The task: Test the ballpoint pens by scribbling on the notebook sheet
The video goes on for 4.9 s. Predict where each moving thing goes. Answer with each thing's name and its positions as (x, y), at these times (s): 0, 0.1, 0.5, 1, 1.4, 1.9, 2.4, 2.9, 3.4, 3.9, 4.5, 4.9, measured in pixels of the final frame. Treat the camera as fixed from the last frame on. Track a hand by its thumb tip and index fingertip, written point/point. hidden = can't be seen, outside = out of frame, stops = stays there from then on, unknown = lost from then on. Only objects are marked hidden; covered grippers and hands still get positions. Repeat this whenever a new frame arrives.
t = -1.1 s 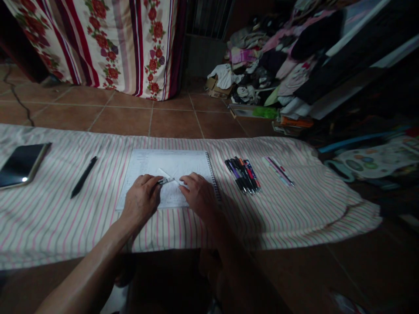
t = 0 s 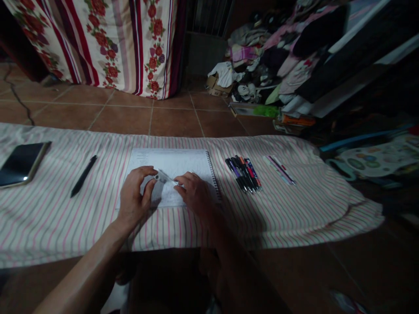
black ballpoint pen barrel: (156, 177) (156, 177) (155, 179) (167, 187) (168, 189) (165, 189) (162, 188) stops
left hand: (153, 180)/(155, 175) (152, 180)/(155, 175) (150, 181)/(155, 177) (163, 190)/(169, 187) (162, 191)/(171, 186) (158, 191)/(168, 184) (154, 195)/(161, 188) (146, 220)/(155, 210) (147, 215)/(151, 200) (159, 201)/(165, 186) (160, 195)/(168, 187) (155, 193)/(164, 186)
right hand: (176, 187)/(174, 184) (176, 186)/(174, 183) (175, 186)/(174, 182) (194, 172)/(191, 172) (202, 173)/(198, 171) (206, 172)/(202, 170) (196, 185)/(191, 182) (191, 213)/(183, 207) (184, 193)/(178, 187) (183, 186)/(177, 182) (182, 184)/(178, 182) (179, 185)/(176, 185)

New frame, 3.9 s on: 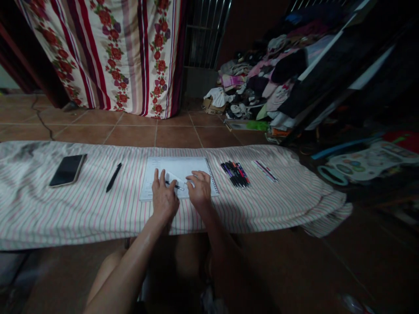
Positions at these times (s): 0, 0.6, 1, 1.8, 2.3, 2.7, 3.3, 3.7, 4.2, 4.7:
thin white ink refill: (175, 178) (175, 178) (175, 178) (181, 178) (185, 178) (183, 182) (185, 177) (198, 172) (201, 172) (198, 174)
left hand: (173, 193)/(177, 182) (173, 189)/(179, 183) (170, 187)/(176, 183) (173, 186)/(177, 183) (172, 186)/(177, 172) (171, 183)/(176, 180) (176, 181)/(179, 179) (172, 186)/(178, 179) (177, 186)/(180, 186) (175, 181)/(177, 178)
right hand: (190, 182)/(185, 179) (189, 181)/(186, 180) (187, 182)/(185, 182) (190, 179)/(189, 181) (193, 179)/(191, 180) (191, 181)/(189, 181) (185, 177)/(185, 177) (201, 170)/(202, 172) (206, 170)/(206, 171) (206, 169)/(205, 169)

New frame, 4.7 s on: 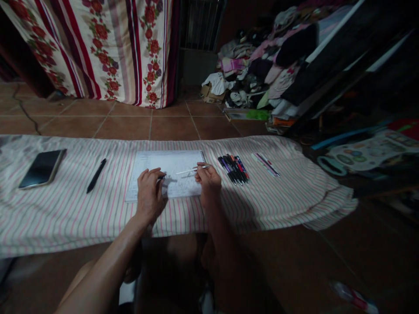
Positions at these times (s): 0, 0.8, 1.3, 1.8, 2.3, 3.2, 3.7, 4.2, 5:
thin white ink refill: (189, 171) (184, 174) (182, 173) (175, 174) (168, 171) (163, 170) (162, 172) (163, 174) (165, 175)
right hand: (198, 166)/(198, 165) (194, 168)/(194, 167) (187, 171)/(187, 167) (179, 174)/(178, 167) unknown

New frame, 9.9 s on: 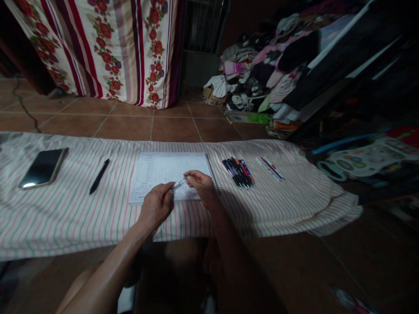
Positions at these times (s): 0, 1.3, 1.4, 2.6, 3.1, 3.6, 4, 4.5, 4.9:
thin white ink refill: (181, 181) (180, 182) (180, 182) (178, 179) (178, 179) (177, 180) (176, 177) stops
right hand: (187, 177)/(184, 176) (184, 180)/(181, 177) (183, 179)/(182, 175) (181, 178)/(181, 175) (180, 179)/(180, 177) (179, 179)/(178, 174) (202, 170)/(200, 168) (194, 177)/(189, 173) (193, 172)/(192, 169)

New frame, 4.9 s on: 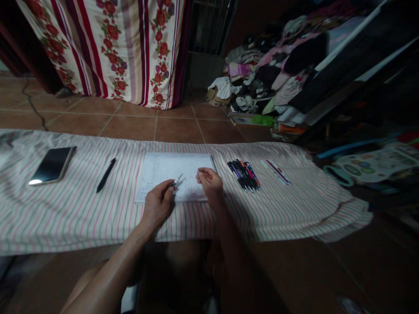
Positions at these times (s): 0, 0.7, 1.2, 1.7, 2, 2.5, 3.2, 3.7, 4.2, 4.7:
black ballpoint pen barrel: (175, 182) (180, 183) (182, 185) (183, 185) (183, 185) stops
thin white ink refill: (181, 176) (186, 178) (188, 180) (189, 180) (189, 180) hidden hidden hidden hidden hidden
small pen tip cone: (198, 173) (196, 175) (195, 175) (194, 177) (193, 178) (191, 180) (190, 181) (189, 183) stops
left hand: (172, 188)/(174, 181) (177, 189)/(179, 183) (179, 191)/(181, 184) (179, 191)/(182, 185) stops
right hand: (199, 173)/(197, 170) (197, 175)/(196, 173) (198, 176)/(194, 171) (196, 177)/(193, 173) (195, 178)/(191, 173) (192, 180)/(189, 175) (190, 182)/(189, 180) (189, 183)/(191, 185) (188, 181)/(192, 189) (190, 179)/(191, 190)

